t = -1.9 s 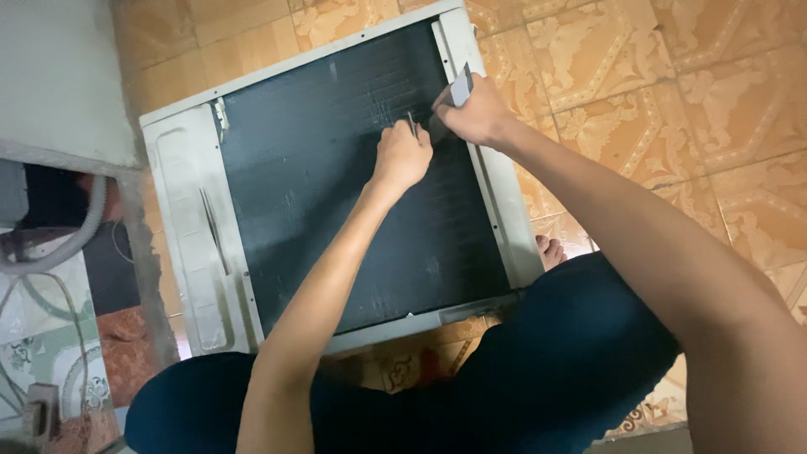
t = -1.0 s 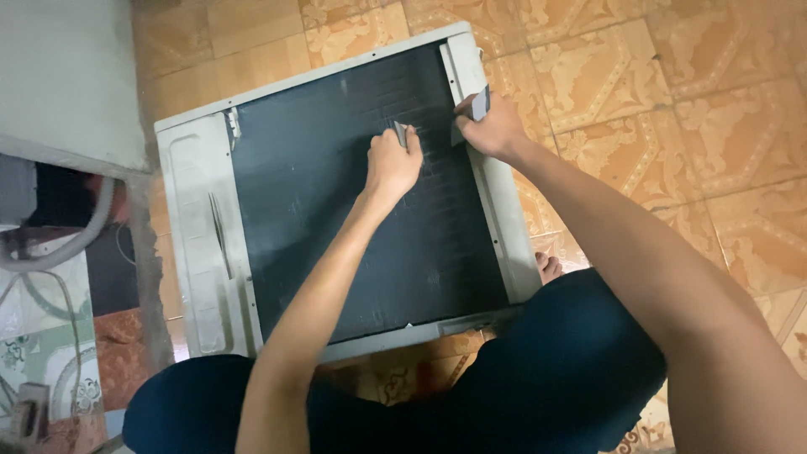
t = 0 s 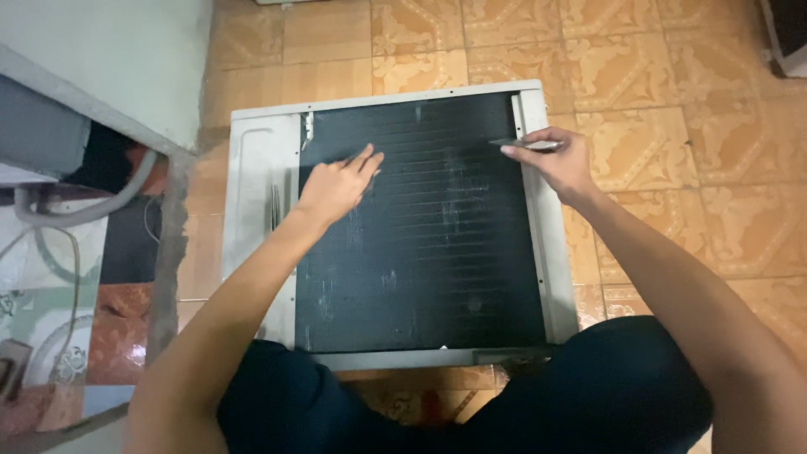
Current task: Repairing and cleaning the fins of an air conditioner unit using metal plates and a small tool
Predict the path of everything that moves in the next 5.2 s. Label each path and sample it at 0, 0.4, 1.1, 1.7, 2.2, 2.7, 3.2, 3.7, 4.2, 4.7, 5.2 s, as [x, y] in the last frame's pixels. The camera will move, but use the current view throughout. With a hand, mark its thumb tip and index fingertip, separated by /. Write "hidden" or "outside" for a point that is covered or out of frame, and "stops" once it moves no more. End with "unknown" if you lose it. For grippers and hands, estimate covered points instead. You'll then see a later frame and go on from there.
metal plate with white label: [530, 145] [554, 131] [569, 130] [540, 151] [533, 153] [528, 156] [527, 156] [522, 155] [508, 154] [498, 149] [500, 151]
plain grey metal plate: [356, 161] [299, 143] [316, 151] [427, 166] [449, 154] [450, 151] [454, 149] stops
left hand: [373, 172]/[377, 156] [315, 156]/[319, 133] [333, 147]/[331, 136] [439, 175]/[441, 159] [458, 156]/[458, 151] [456, 155]/[456, 147] [460, 155]/[460, 146] [462, 154]/[459, 149] [466, 154]/[460, 150] [466, 155]/[459, 151] [464, 158]/[451, 154]
right hand: [506, 152]/[523, 139] [537, 128]/[543, 131] [551, 124]/[550, 124] [529, 151]/[543, 146] [516, 153]/[532, 151] [505, 167]/[518, 161] [504, 166]/[516, 157] [507, 167]/[514, 162] [487, 167]/[498, 166] [484, 165]/[500, 174] [487, 167]/[497, 174]

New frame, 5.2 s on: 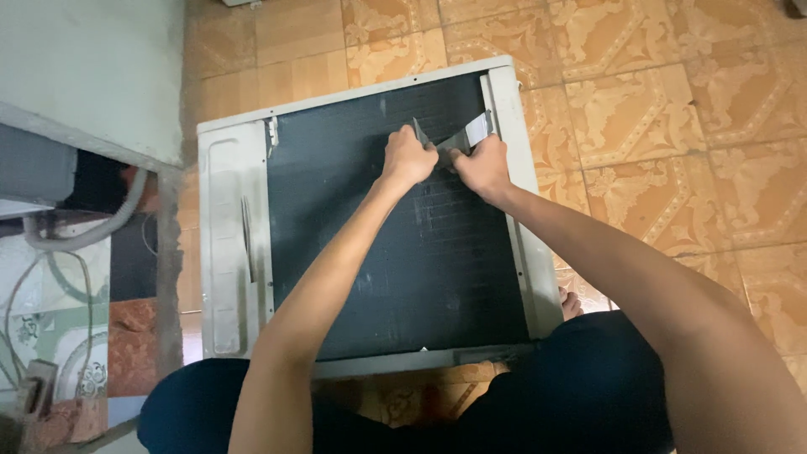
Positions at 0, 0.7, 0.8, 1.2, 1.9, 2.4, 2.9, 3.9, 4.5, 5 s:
metal plate with white label: [464, 137] [458, 134] [461, 135] [466, 138] [470, 141] [474, 142] [470, 142] [473, 140] [478, 138] [511, 127]
right hand: [452, 156]/[465, 161] [450, 154]/[464, 160] [451, 154]/[461, 160] [451, 157]/[455, 152] [452, 155]/[464, 162] [457, 153]/[464, 159] [450, 155]/[466, 163] [448, 151]/[458, 148] [457, 152]/[468, 155] [482, 134]/[489, 137]

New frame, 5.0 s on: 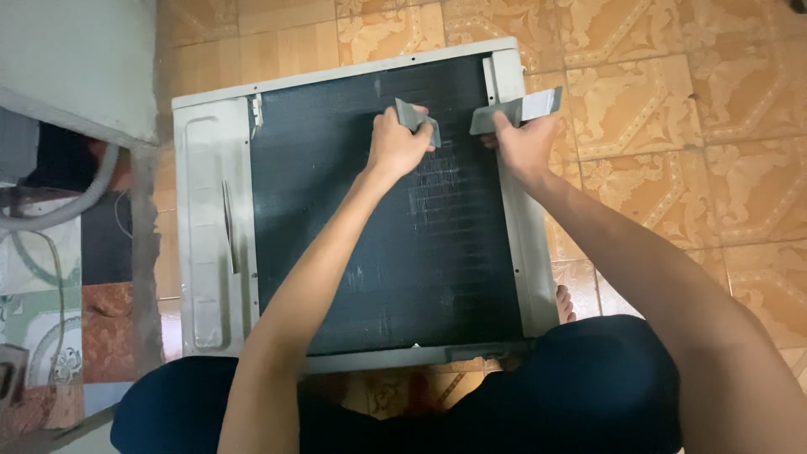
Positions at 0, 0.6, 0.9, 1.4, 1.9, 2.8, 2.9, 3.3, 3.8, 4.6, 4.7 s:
metal plate with white label: [516, 110] [504, 115] [493, 120] [492, 117] [493, 117] [491, 118] [492, 118] [490, 119] [485, 118] stops
plain grey metal plate: [416, 120] [422, 121] [430, 119] [429, 117] [427, 113] [429, 109] [430, 109] [433, 111] stops
left hand: [428, 128]/[424, 117] [432, 129]/[428, 119] [439, 130]/[435, 119] [437, 127]/[434, 121] [430, 121]/[429, 116] [436, 115]/[431, 106] [437, 114]/[432, 105] [437, 118]/[433, 113] [438, 127]/[435, 126] [446, 130]/[435, 123] [446, 129]/[436, 124]
right hand: [485, 117]/[491, 120] [480, 129]/[483, 139] [477, 134]/[476, 146] [470, 125]/[477, 140] [475, 132]/[476, 145] [473, 131]/[479, 147] [471, 131]/[476, 143] [470, 133]/[482, 147] [462, 131]/[483, 148] [457, 135]/[475, 135] [454, 135]/[469, 131]

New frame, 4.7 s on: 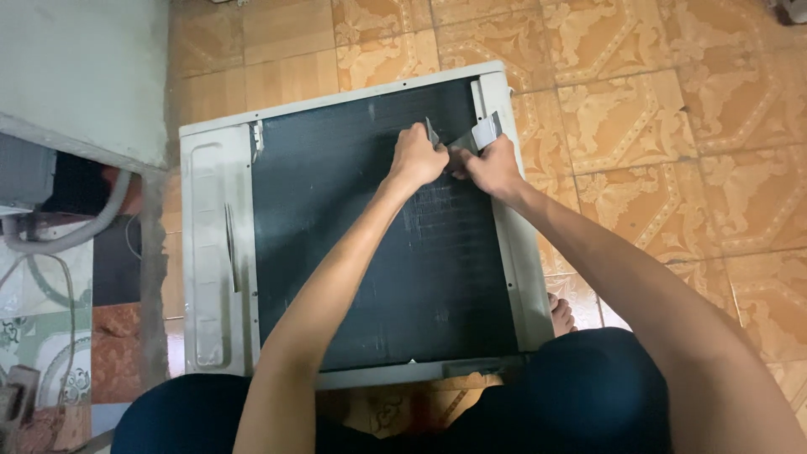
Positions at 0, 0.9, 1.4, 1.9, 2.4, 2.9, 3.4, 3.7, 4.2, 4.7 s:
metal plate with white label: [475, 137] [489, 129] [488, 128] [489, 131] [485, 134] [484, 138] [479, 141] [477, 141] [476, 142] [473, 135]
plain grey metal plate: [431, 132] [434, 131] [435, 134] [410, 129] [413, 135] [422, 135] [425, 136] stops
left hand: [440, 149]/[430, 144] [438, 151]/[430, 143] [436, 149]/[428, 140] [418, 141]/[410, 140] [416, 143]/[411, 141] [429, 141]/[424, 138] [429, 138]/[425, 134] [430, 140]/[425, 136] stops
right hand: [447, 154]/[462, 150] [473, 139]/[469, 141] [472, 140]/[473, 136] [466, 141]/[470, 152] [472, 147]/[466, 154] [464, 151]/[474, 160] [454, 151]/[475, 166] [456, 153]/[472, 166] [450, 151]/[473, 163] [458, 151]/[471, 164]

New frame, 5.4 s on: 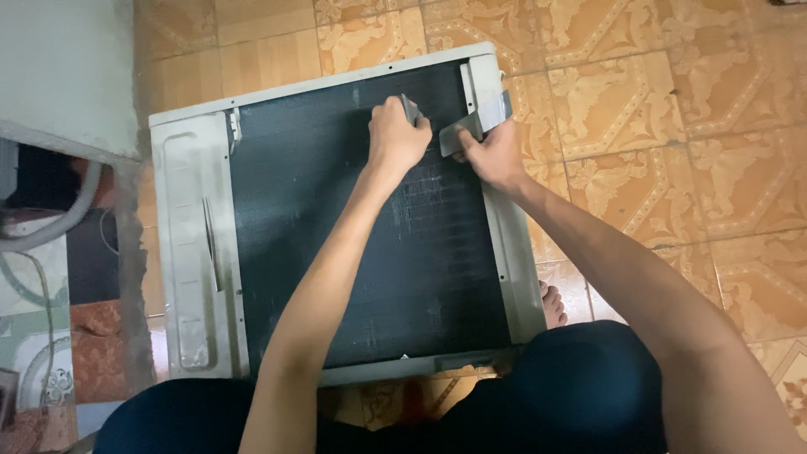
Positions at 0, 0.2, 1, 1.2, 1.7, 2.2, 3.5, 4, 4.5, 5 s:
left hand: [415, 118]/[411, 116] [414, 125]/[411, 122] [422, 128]/[418, 123] [425, 129]/[417, 120] [426, 126]/[417, 117] [424, 125]/[419, 118] [428, 128]/[417, 120] [423, 120]/[413, 111] stops
right hand: [463, 128]/[463, 135] [450, 136]/[465, 152] [447, 134]/[465, 154] [449, 136]/[464, 160] [449, 145]/[476, 158] [445, 138]/[472, 161] [452, 134]/[457, 154] [455, 135]/[455, 152] [441, 134]/[464, 156] [443, 133]/[461, 156]

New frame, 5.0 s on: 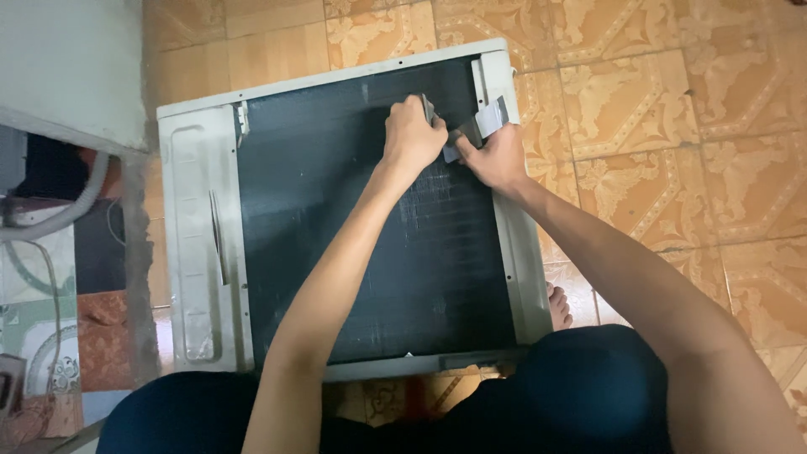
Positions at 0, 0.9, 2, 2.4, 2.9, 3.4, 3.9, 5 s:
left hand: [429, 119]/[422, 113] [431, 121]/[424, 114] [436, 130]/[426, 121] [439, 130]/[427, 124] [436, 129]/[424, 120] [428, 132]/[416, 124] [431, 137]/[414, 127] [432, 137]/[421, 134]
right hand: [453, 130]/[471, 154] [453, 138]/[481, 152] [452, 135]/[468, 156] [448, 139]/[465, 155] [449, 138]/[466, 144] [450, 133]/[459, 137] [462, 134]/[469, 119] [445, 140]/[450, 144]

